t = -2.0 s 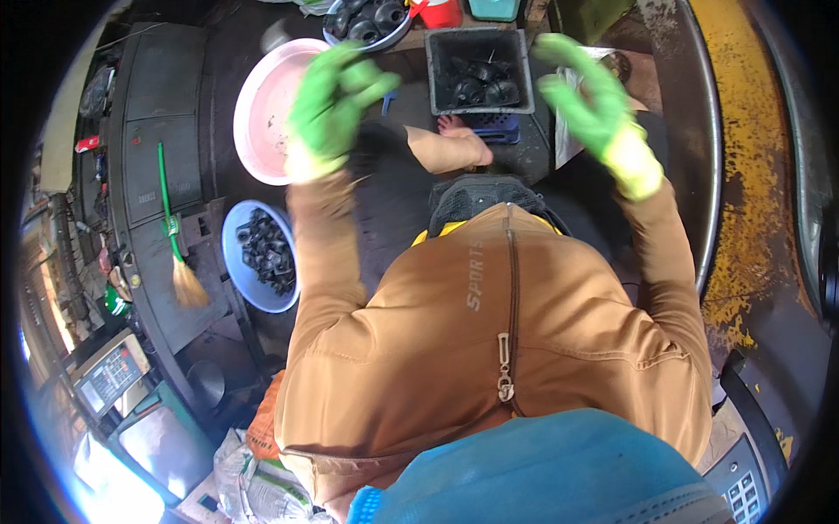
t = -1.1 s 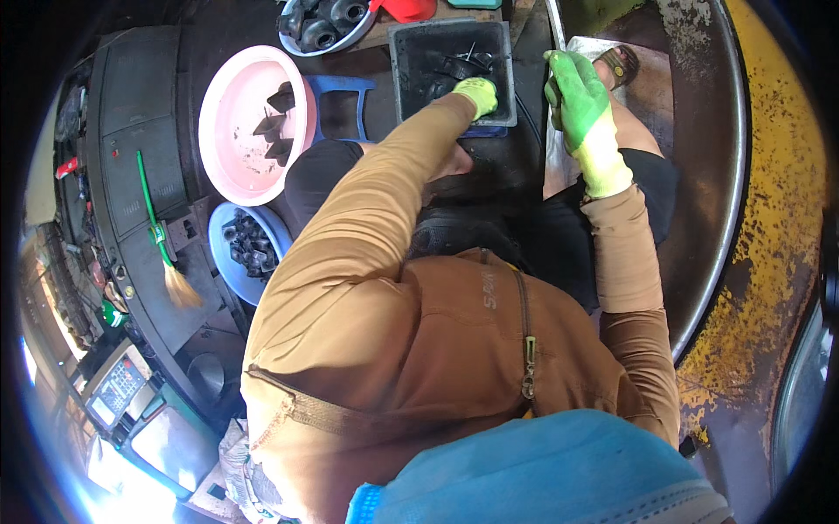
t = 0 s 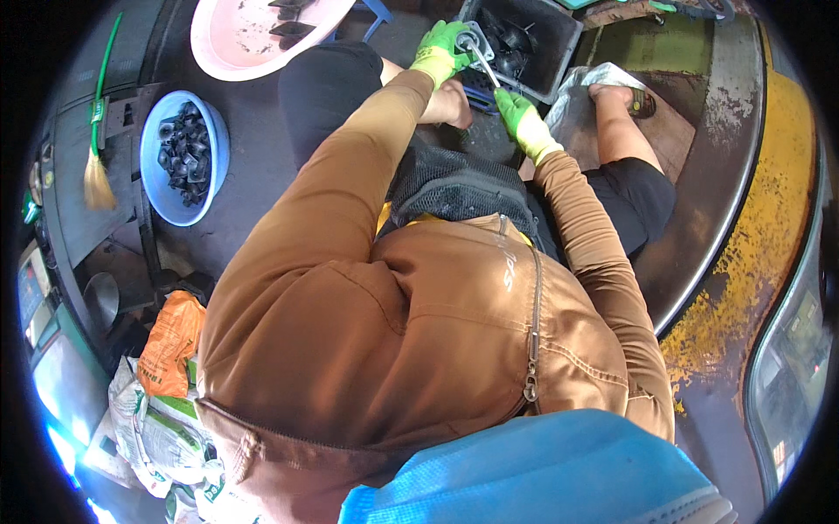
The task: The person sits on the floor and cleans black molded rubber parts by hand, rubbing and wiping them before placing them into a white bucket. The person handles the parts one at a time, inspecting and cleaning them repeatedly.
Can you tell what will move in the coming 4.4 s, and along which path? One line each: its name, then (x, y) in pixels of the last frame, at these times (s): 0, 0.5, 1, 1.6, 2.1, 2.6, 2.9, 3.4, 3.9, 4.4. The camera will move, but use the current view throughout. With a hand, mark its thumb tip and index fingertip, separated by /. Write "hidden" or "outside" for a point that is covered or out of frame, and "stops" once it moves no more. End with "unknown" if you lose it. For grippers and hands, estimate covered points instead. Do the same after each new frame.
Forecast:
bent metal rod tool: (485, 68) (502, 52) (497, 55) (485, 73) (571, 51) (595, 60) (639, 78) (612, 65) (493, 62) (498, 53)
black flanged rubber part: (469, 43) (468, 45) (469, 45) (470, 48) outside hidden hidden hidden hidden hidden
left hand: (477, 59)/(469, 28) (468, 54)/(465, 32) (472, 55)/(467, 30) (469, 60)/(464, 34) (472, 5)/outside outside outside (526, 21)/(515, 12) (439, 44)/(430, 38) (470, 53)/(465, 30)
right hand: (495, 92)/(496, 103) (502, 88)/(502, 92) (500, 89)/(502, 96) (498, 100)/(502, 108) (569, 105)/(569, 99) (588, 103)/(581, 120) (618, 110)/(604, 122) (598, 100)/(583, 112) (504, 88)/(505, 93) (498, 86)/(500, 93)

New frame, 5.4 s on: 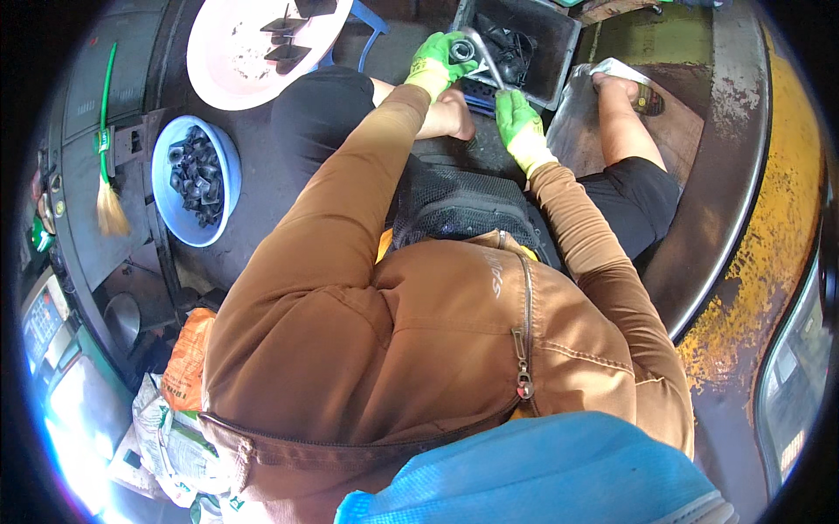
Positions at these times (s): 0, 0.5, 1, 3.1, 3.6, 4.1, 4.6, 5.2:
bent metal rod tool: (489, 60) (489, 64) (486, 67) (597, 71) (598, 64) (579, 71) (530, 75) (520, 82)
black flanged rubber part: (464, 51) (464, 51) (463, 53) outside hidden hidden hidden hidden
left hand: (468, 66)/(464, 41) (470, 65)/(463, 41) (469, 65)/(464, 41) outside outside outside outside outside
right hand: (496, 97)/(501, 100) (499, 100)/(502, 104) (496, 99)/(500, 102) (589, 121)/(576, 130) (590, 110)/(579, 127) (574, 108)/(560, 111) (544, 106)/(548, 101) (535, 112)/(540, 108)

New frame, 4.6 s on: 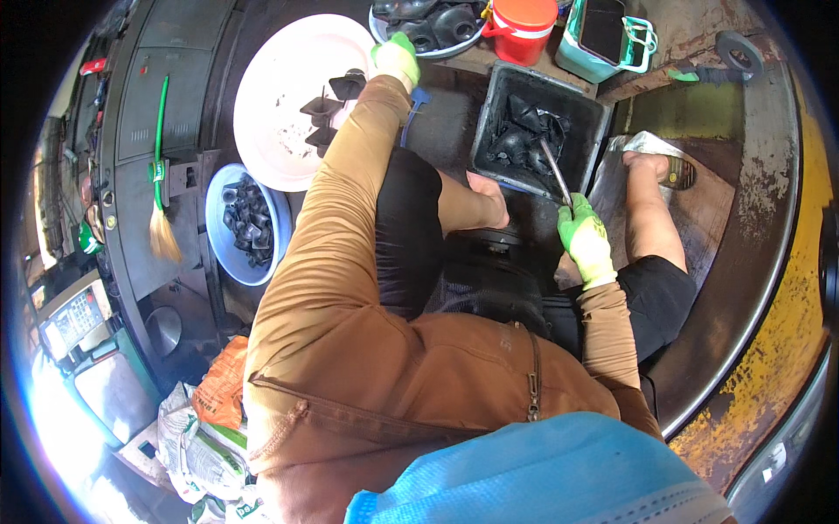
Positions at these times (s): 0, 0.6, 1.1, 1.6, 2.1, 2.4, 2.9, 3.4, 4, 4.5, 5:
bent metal rod tool: (554, 170) (544, 179) (544, 180) (540, 187) (542, 181) (552, 169) (519, 173) hidden hidden hidden hidden
pale basin of rubber parts: (429, 22) (431, 16) (425, 4) outside outside (393, 28) (448, 120) (545, 132) (547, 148) (538, 179) (538, 179)
black flanged rubber part: hidden hidden hidden hidden hidden hidden (532, 153) (532, 153) (532, 153) (532, 153) (539, 177)
small dark trimming tool: (714, 75) (714, 75) (714, 75) (714, 75) (714, 75) (714, 75) (714, 75) (714, 75) (714, 75) (665, 154) (590, 242)
left hand: (408, 57)/(406, 53) (400, 43)/(406, 41) (421, 51)/(409, 46) (417, 22)/(416, 29) (391, 24)/(401, 20) (368, 47)/(380, 37) (385, 144)/(395, 130) (474, 136)/(483, 128) (490, 153)/(499, 152) (523, 164)/(484, 101) (559, 207)/(555, 146)
right hand: (566, 206)/(572, 197) (556, 213)/(563, 206) (556, 213)/(563, 209) (553, 217)/(559, 209) (554, 211)/(561, 207) (566, 193)/(565, 191) (561, 176)/(559, 176) (578, 187)/(576, 184) (599, 190)/(605, 183) (712, 66)/(706, 62) (593, 241)/(592, 221)

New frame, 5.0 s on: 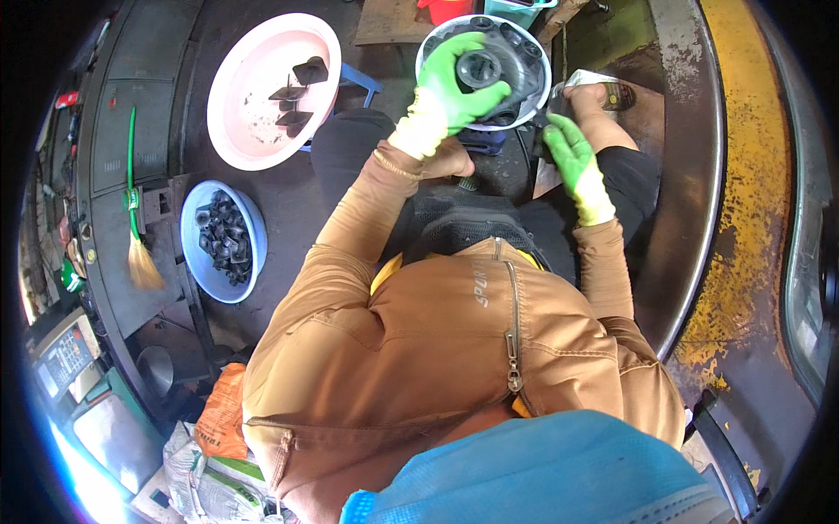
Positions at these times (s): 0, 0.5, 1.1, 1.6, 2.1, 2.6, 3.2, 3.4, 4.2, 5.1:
black flanged rubber part: (480, 71) (545, 140) (555, 196) (557, 156) (543, 154) (543, 167) (551, 154) (550, 164) (526, 184) (550, 168)
left hand: (503, 93)/(486, 47) (577, 167)/(558, 112) (550, 233)/(587, 196) (580, 194)/(591, 142) (563, 179)/(575, 143) (556, 198)/(575, 168) (566, 172)/(575, 142) (569, 186)/(581, 146) (536, 188)/(554, 151) (567, 187)/(571, 142)
right hand: (546, 132)/(540, 120) (539, 134)/(554, 101) (556, 189)/(540, 156) (534, 150)/(553, 114) (559, 160)/(554, 130) (534, 167)/(524, 133) (541, 174)/(552, 132) (558, 182)/(546, 144) (540, 173)/(513, 165) (536, 149)/(542, 117)

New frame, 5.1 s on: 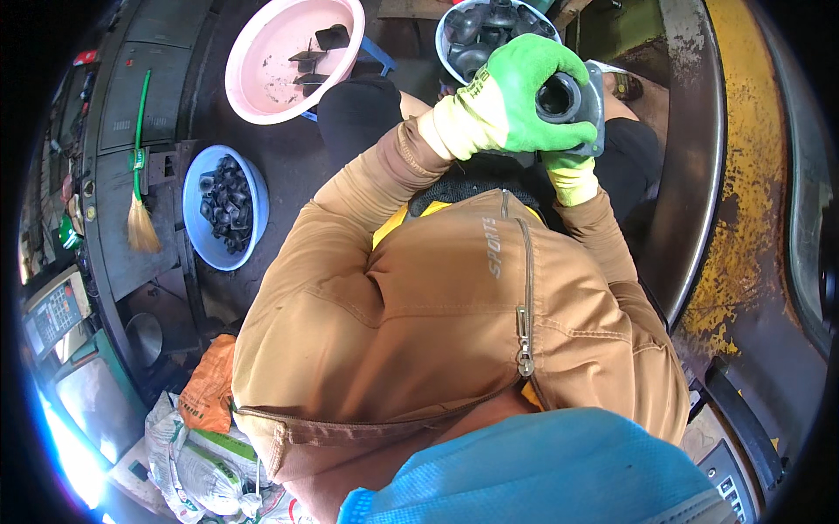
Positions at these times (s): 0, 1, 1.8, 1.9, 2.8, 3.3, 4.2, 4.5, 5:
black flanged rubber part: (561, 100) (556, 81) (543, 151) (543, 155) (288, 149) hidden hidden hidden hidden
black flanged rubber part: hidden hidden hidden hidden hidden hidden (475, 52) (511, 54) (534, 72)
small dark trimming tool: hidden hidden hidden hidden (579, 110) (576, 103) (542, 89) (540, 105) hidden
left hand: (576, 122)/(580, 79) (573, 132)/(591, 69) (545, 183)/(584, 156) (541, 193)/(585, 173) (300, 147)/(297, 144) (211, 124)/(212, 109) (466, 50)/(472, 40) (504, 67)/(501, 33) (557, 104)/(547, 47)
right hand: (548, 98)/(553, 72) (532, 106)/(547, 68) (537, 179)/(524, 130) (539, 180)/(521, 141) (576, 71)/(558, 78) (576, 71)/(558, 76) (549, 70)/(542, 73) (538, 53)/(531, 51) (530, 99)/(536, 65)

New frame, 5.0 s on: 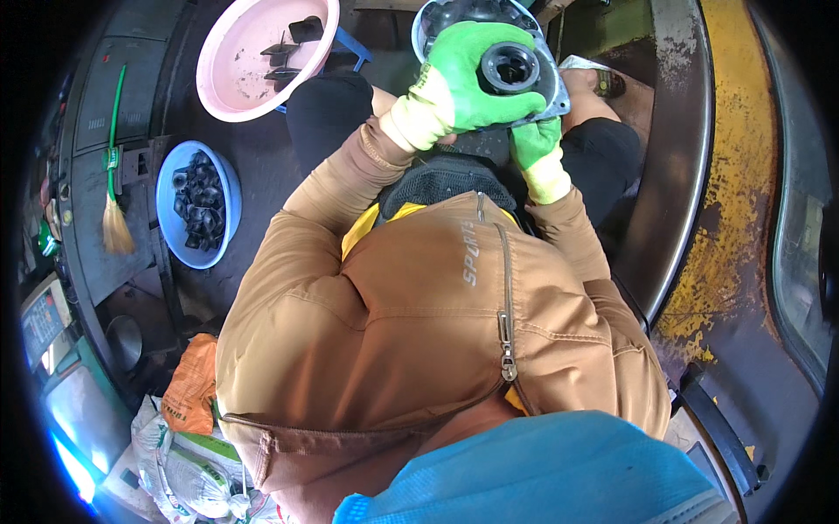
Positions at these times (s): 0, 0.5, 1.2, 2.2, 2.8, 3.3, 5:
black flanged rubber part: (514, 73) (507, 97) (516, 97) (512, 147) (529, 90) (521, 116) (523, 160)
left hand: (537, 108)/(529, 48) (522, 128)/(538, 82) (523, 134)/(546, 93) (478, 191)/(546, 170) (554, 128)/(556, 71) (526, 149)/(554, 107) (487, 208)/(547, 176)
right hand: (508, 100)/(516, 64) (485, 120)/(483, 79) (489, 126)/(500, 81) (475, 155)/(469, 108) (506, 96)/(523, 63) (498, 148)/(492, 98) (480, 162)/(478, 126)

